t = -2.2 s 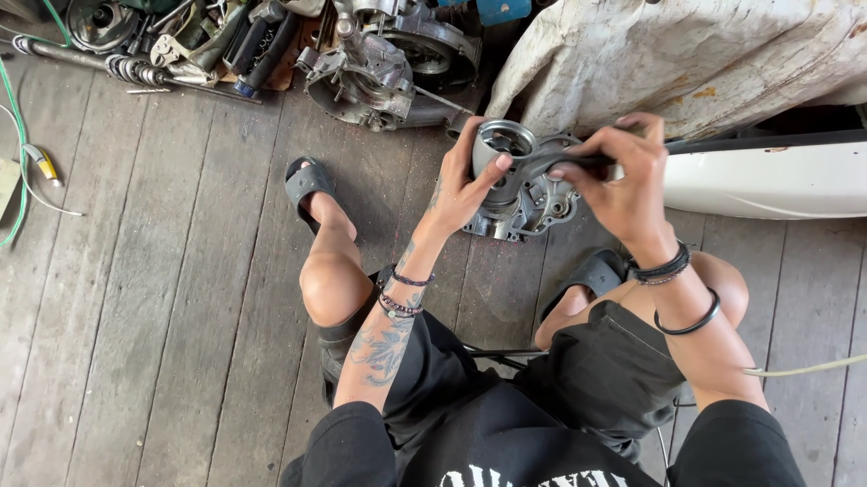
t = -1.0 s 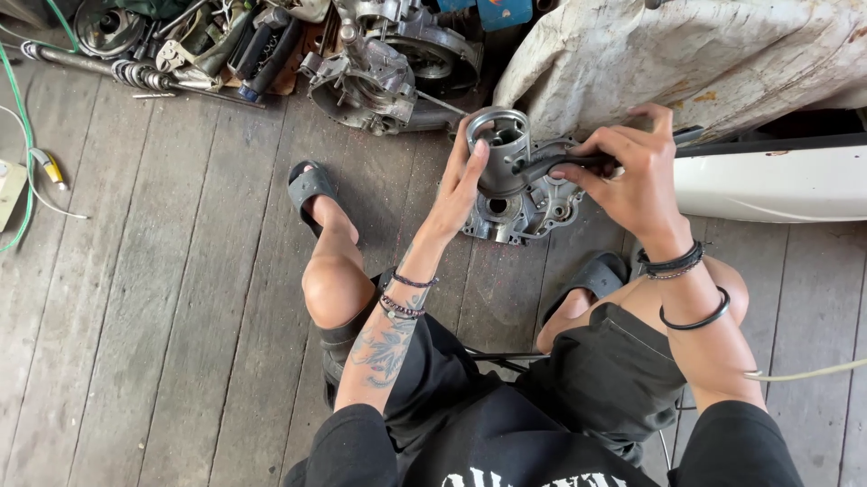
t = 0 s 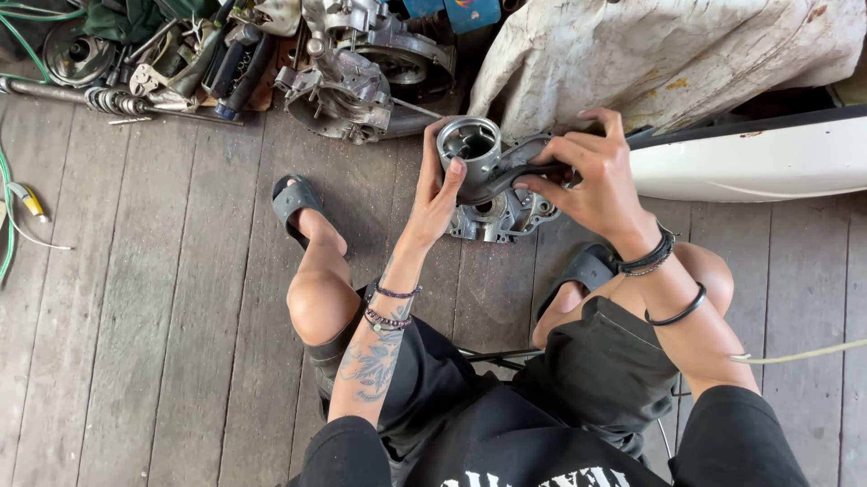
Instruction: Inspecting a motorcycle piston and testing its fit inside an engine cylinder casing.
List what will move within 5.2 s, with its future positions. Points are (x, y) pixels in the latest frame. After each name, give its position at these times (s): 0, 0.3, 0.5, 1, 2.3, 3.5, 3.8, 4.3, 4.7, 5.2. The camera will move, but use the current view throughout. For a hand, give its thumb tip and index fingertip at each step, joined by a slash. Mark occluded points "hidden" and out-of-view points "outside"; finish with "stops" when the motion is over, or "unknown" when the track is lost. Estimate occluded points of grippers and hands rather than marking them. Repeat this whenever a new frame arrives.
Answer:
silver metal piston: (470, 154) (484, 162) (478, 160) (481, 160) (442, 154) (448, 153) (445, 150) (446, 156) stops
dark wire brush: (528, 172) (554, 153) (577, 137) (533, 174) (504, 197) (522, 172) (514, 189) (525, 178) (520, 184) (536, 173)
left hand: (460, 158)/(459, 117) (471, 162)/(475, 120) (464, 160)/(468, 121) (472, 164)/(474, 122) (417, 126)/(441, 138) (436, 153)/(433, 132) (427, 148)/(435, 135) (435, 153)/(430, 132) (445, 156)/(430, 140) (450, 161)/(441, 130)
right hand: (515, 183)/(538, 163) (529, 163)/(542, 145) (541, 155)/(555, 143) (513, 190)/(527, 168) (484, 192)/(487, 187) (512, 170)/(518, 166) (499, 187)/(506, 185) (509, 172)/(512, 171) (505, 182)/(508, 180) (518, 166)/(518, 165)

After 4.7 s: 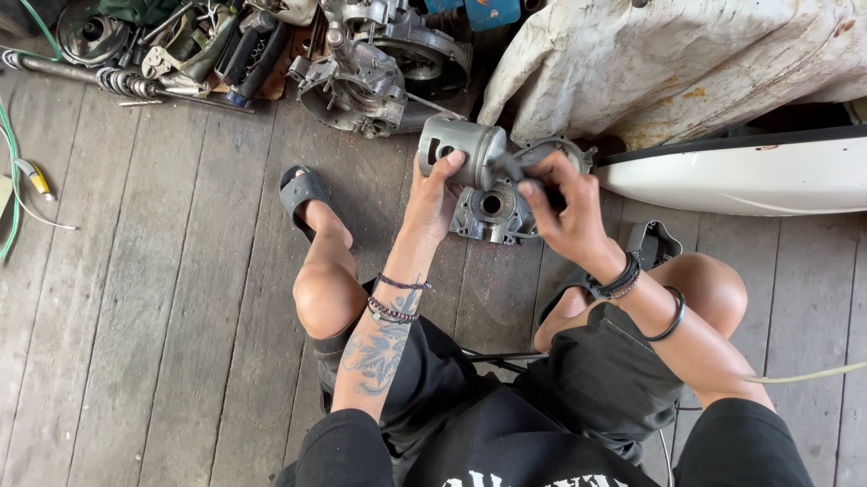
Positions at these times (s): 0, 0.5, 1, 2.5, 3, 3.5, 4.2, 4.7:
silver metal piston: (462, 150) (468, 154) (469, 155) (455, 147) (443, 144) (471, 161) (466, 141) (494, 160)
dark wire brush: (536, 181) (554, 172) (549, 181) (545, 177) (526, 194) (532, 160) (535, 184) (565, 153)
left hand: (462, 150)/(446, 133) (468, 155)/(460, 123) (470, 157)/(463, 122) (480, 157)/(435, 113) (423, 132)/(424, 133) (432, 129)/(462, 140) (447, 133)/(455, 125) (488, 148)/(455, 135)
right hand: (521, 179)/(525, 177) (536, 163)/(536, 162) (530, 174)/(535, 171) (530, 172)/(537, 170) (512, 189)/(515, 187) (536, 161)/(528, 164) (522, 178)/(524, 174) (512, 199)/(532, 128)

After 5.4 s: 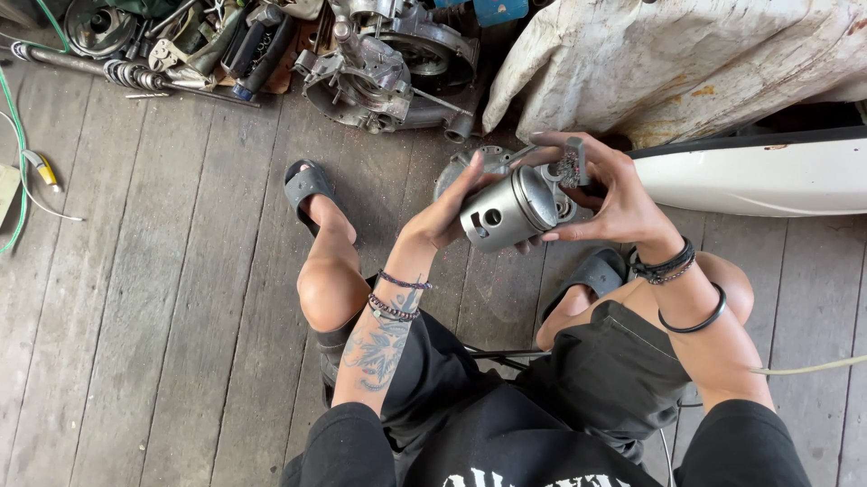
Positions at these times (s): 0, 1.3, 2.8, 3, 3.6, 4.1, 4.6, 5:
silver metal piston: (509, 210) (507, 164) (505, 161) (508, 161) (496, 165) (495, 161) (501, 157) (514, 167)
dark wire brush: (580, 173) (577, 170) (589, 156) (605, 140) (589, 147) (577, 145) (581, 158) (598, 133)
left hand: (480, 153)/(529, 186) (508, 165)/(488, 128) (510, 171)/(506, 115) (527, 179)/(500, 115) (510, 171)/(502, 117) (503, 165)/(509, 120) (513, 167)/(514, 119) (539, 195)/(510, 137)
right hand: (535, 235)/(531, 138) (552, 175)/(561, 151) (557, 144)/(579, 149) (576, 132)/(582, 137) (562, 150)/(563, 146) (557, 156)/(559, 152) (551, 169)/(557, 159) (565, 128)/(576, 129)

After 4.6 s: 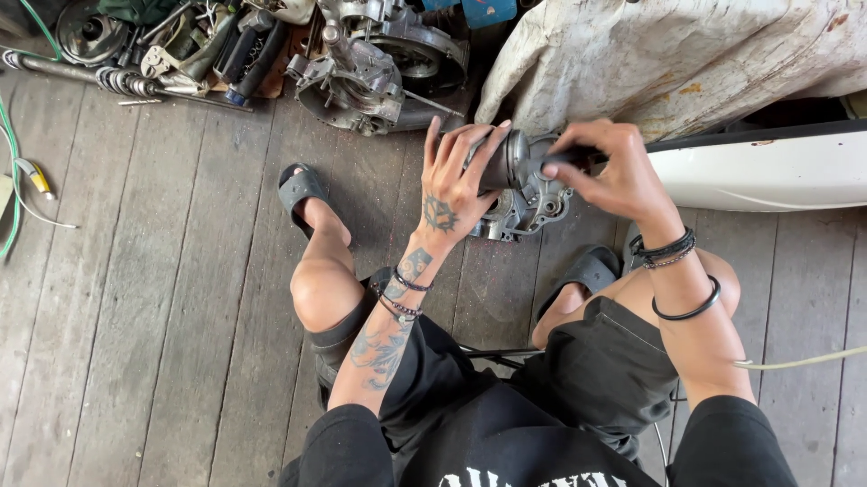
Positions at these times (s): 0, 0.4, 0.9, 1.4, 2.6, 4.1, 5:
silver metal piston: (496, 158) (508, 168) (509, 199) (534, 299) (495, 325) (481, 327) (479, 327)
dark wire brush: (574, 157) (591, 133) (614, 133) (611, 324) (575, 408) (555, 395) (557, 400)
left hand: (508, 167)/(507, 120) (534, 194)/(504, 138) (491, 183)/(504, 170) (499, 275)/(552, 268) (478, 326)/(471, 284) (478, 341)/(446, 285) (469, 346)/(444, 285)
right hand: (545, 169)/(551, 159) (558, 128)/(569, 128) (609, 145)/(609, 117) (619, 324)/(610, 311) (557, 396)/(566, 393) (541, 383)/(545, 387) (542, 387)/(546, 390)

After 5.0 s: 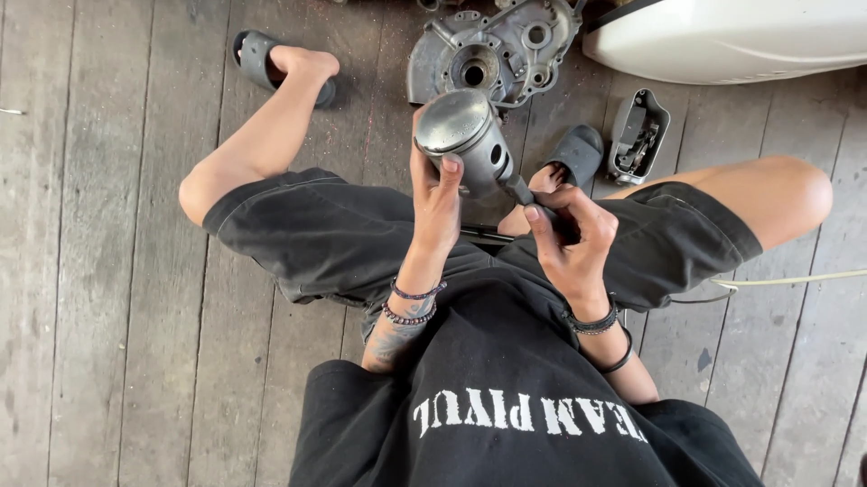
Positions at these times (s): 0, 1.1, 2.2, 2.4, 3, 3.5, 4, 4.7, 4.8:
silver metal piston: (465, 141) (467, 146) (470, 146) (471, 144) (471, 153) stops
left hand: (454, 155)/(426, 99) (462, 165)/(438, 98) (463, 168)/(445, 100) (462, 166)/(445, 100) (468, 172)/(445, 101) (473, 174)/(454, 112) stops
right hand: (532, 200)/(535, 207) (533, 209)/(540, 216) (542, 197)/(548, 201) (536, 206)/(542, 211) (543, 199)/(551, 198) (537, 215)/(556, 215) (540, 220)/(561, 220) (542, 212)/(561, 213) (544, 211)/(566, 214)

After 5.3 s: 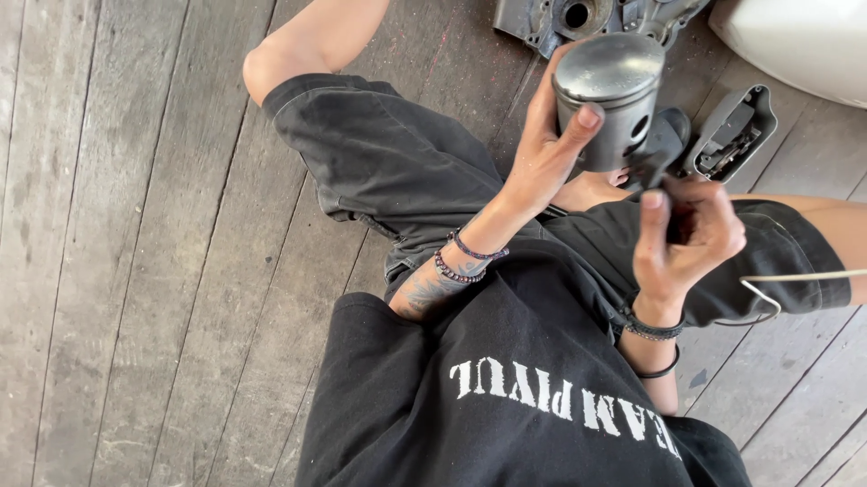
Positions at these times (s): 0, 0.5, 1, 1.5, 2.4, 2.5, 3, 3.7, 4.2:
silver metal piston: (607, 100) (620, 103) (621, 115) (616, 122) (578, 107) (583, 114) (568, 103) (568, 116) (569, 113)
dark wire brush: (664, 195) (680, 186) (697, 181) (686, 184) (662, 186) (673, 165) (654, 170) (653, 170) (647, 193)
left hand: (600, 116)/(599, 46) (628, 126)/(615, 49) (620, 136)/(624, 63) (611, 138)/(617, 70) (562, 121)/(554, 58) (563, 127)/(556, 62) (555, 115)/(542, 56) (554, 85)/(563, 47) (542, 73)/(615, 79)
right hand: (651, 187)/(667, 193) (667, 180)/(680, 185) (680, 176)/(691, 178) (669, 183)/(678, 187) (650, 168)/(650, 181) (673, 153)/(663, 167) (647, 153)/(642, 167) (642, 154)/(647, 162) (625, 176)/(634, 184)

